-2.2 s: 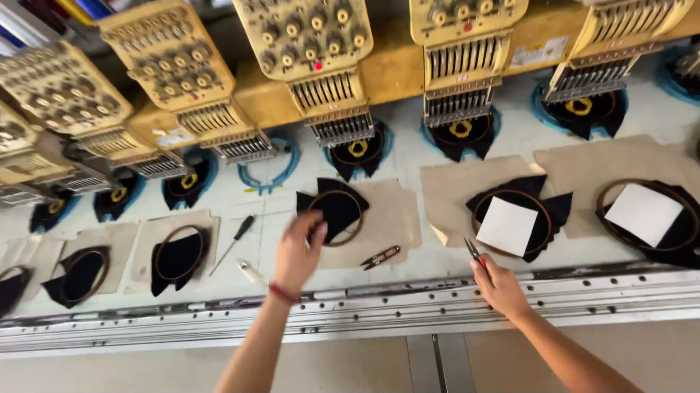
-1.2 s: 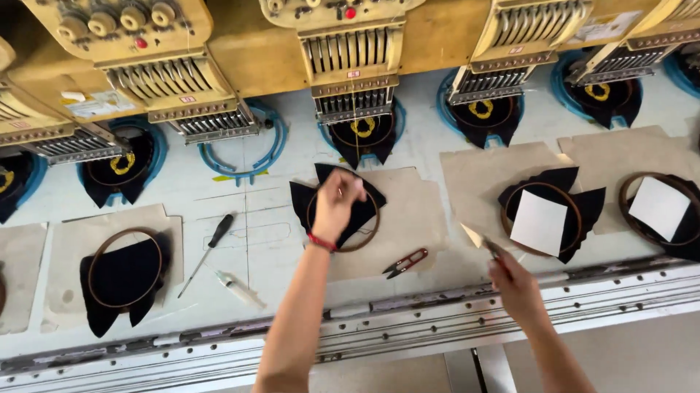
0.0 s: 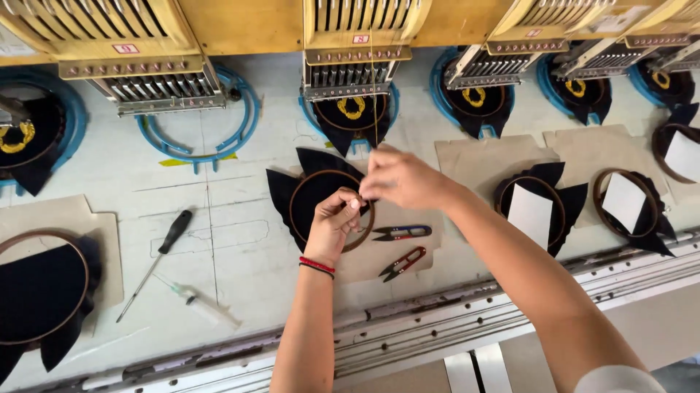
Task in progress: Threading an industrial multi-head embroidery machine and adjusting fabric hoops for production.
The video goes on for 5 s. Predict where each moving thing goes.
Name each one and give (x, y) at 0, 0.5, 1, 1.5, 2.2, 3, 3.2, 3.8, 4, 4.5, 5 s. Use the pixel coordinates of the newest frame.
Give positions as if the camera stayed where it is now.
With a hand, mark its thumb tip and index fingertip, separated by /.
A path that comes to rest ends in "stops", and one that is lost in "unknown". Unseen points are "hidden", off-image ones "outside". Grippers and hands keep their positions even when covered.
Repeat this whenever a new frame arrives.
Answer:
thin gold embroidery thread: (374, 120) (370, 59) (365, 64) (368, 64) (362, 69) (350, 124) (351, 121) (360, 91) (359, 90) (352, 106) (356, 119)
left hand: (359, 201)/(363, 204) (347, 188)/(363, 189) (349, 189)/(364, 189) (348, 190)/(363, 189) (344, 88)/(356, 87) (355, 144)/(359, 153) (345, 123)/(350, 130) (340, 102)/(347, 101) (340, 102)/(347, 102) (346, 114)/(352, 116) (340, 128)/(347, 121)
right hand: (362, 196)/(364, 194) (375, 53)/(378, 60) (367, 61)/(370, 63) (370, 60)/(372, 64) (363, 57)/(369, 62) (368, 160)/(348, 133) (359, 130)/(354, 127) (367, 83)/(365, 88) (366, 84)/(364, 89) (372, 100)/(356, 95) (361, 118)/(362, 120)

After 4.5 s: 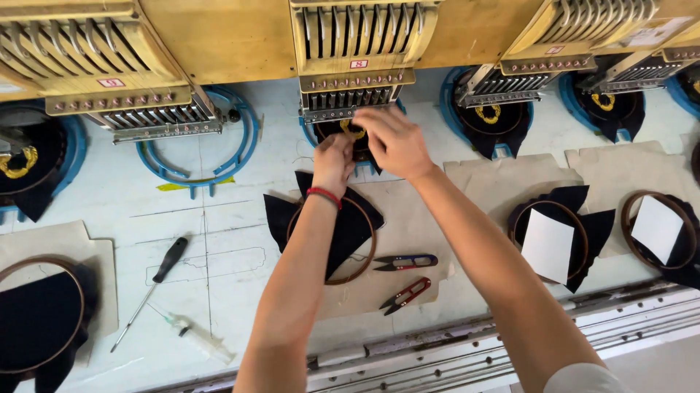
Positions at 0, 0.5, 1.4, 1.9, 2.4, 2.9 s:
left hand: (347, 135)/(353, 136) (340, 150)/(348, 142) (343, 129)/(350, 114) stops
right hand: (370, 125)/(353, 121) (362, 139)/(363, 141) (356, 124)/(359, 126) stops

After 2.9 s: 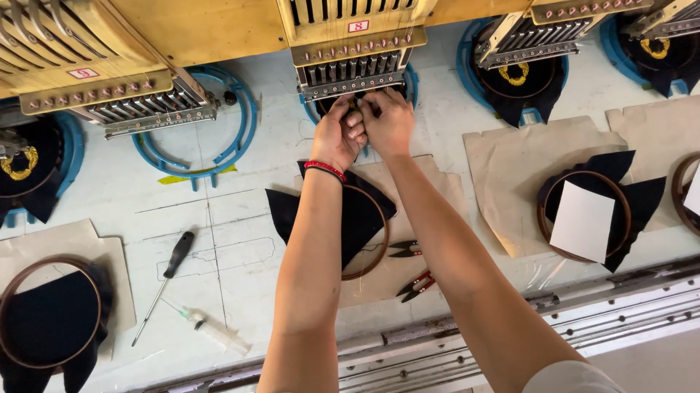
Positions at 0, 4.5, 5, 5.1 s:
right hand: (362, 101)/(365, 103) (523, 254)/(550, 234) (526, 251)/(553, 230) (528, 252)/(555, 231)

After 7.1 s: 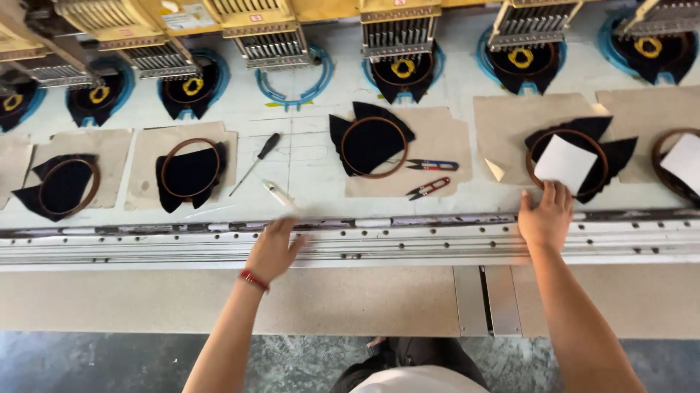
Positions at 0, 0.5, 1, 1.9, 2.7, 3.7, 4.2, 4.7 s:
left hand: (308, 237)/(298, 220) (350, 172)/(317, 167) (395, 210)/(392, 185) (366, 207)/(318, 204) (317, 211)/(353, 214) (346, 212)/(355, 192) (303, 215)/(306, 202) (377, 214)/(356, 194)

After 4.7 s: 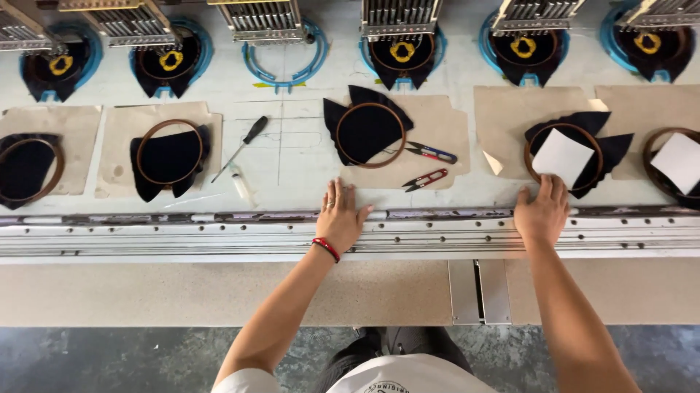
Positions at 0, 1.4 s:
left hand: (372, 207)/(350, 186) (221, 260)/(242, 241)

